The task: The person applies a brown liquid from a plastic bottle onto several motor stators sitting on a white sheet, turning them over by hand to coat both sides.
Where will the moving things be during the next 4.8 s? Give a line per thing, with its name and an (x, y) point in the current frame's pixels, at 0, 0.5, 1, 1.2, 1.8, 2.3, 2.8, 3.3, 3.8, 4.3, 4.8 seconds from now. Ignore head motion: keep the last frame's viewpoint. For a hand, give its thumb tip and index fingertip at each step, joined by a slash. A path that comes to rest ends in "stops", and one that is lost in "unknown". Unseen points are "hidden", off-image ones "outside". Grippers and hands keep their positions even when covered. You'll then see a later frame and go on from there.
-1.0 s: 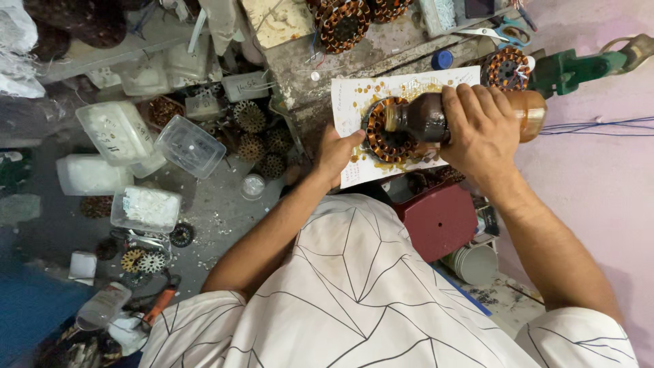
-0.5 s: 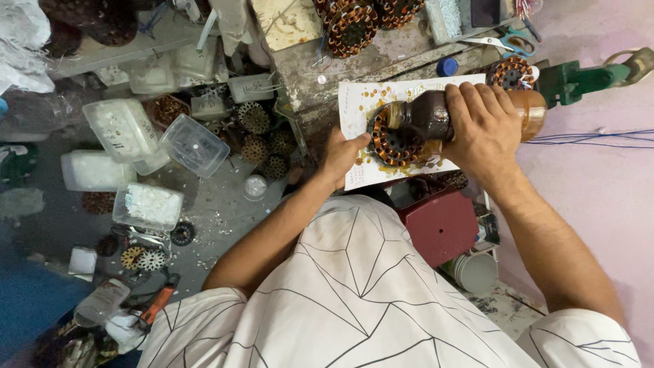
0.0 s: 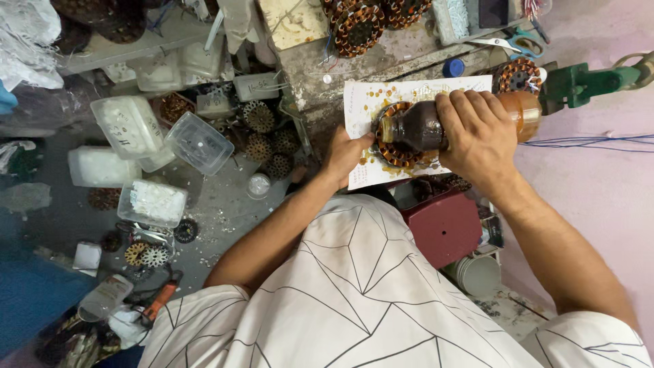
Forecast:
plastic bottle of brown liquid: (463, 122) (477, 108) (486, 106) (500, 108) (517, 131) (517, 138) (510, 154) (495, 167) (475, 169) (461, 167) (457, 150)
right hand: (442, 137)/(441, 92) (436, 123)/(459, 77) (458, 122)/(470, 77) (468, 116)/(483, 79) (499, 137)/(498, 104) (496, 149)/(500, 115) (489, 166)/(493, 128) (476, 174)/(478, 141) (455, 173)/(458, 144) (444, 167)/(449, 141) (441, 154)/(447, 124)

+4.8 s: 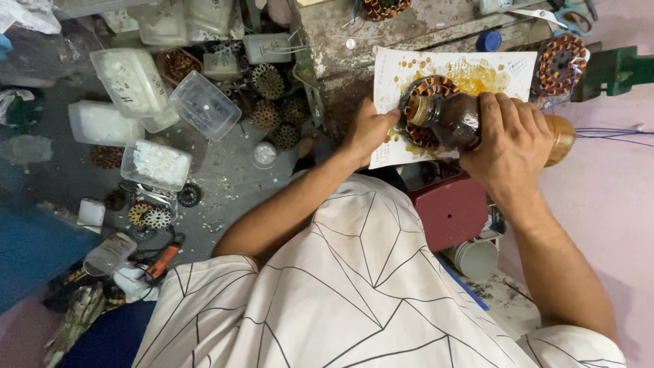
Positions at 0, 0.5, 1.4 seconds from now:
plastic bottle of brown liquid: (494, 127) (510, 102) (574, 124)
stained white sheet: (452, 106) (453, 107) (482, 100)
copper-wound motor stator: (431, 110) (431, 118) (455, 109)
left hand: (399, 113)/(407, 99) (400, 113)/(405, 99) (412, 129)/(420, 47)
right hand: (474, 131)/(488, 97) (477, 110)/(505, 74) (516, 129)/(581, 118)

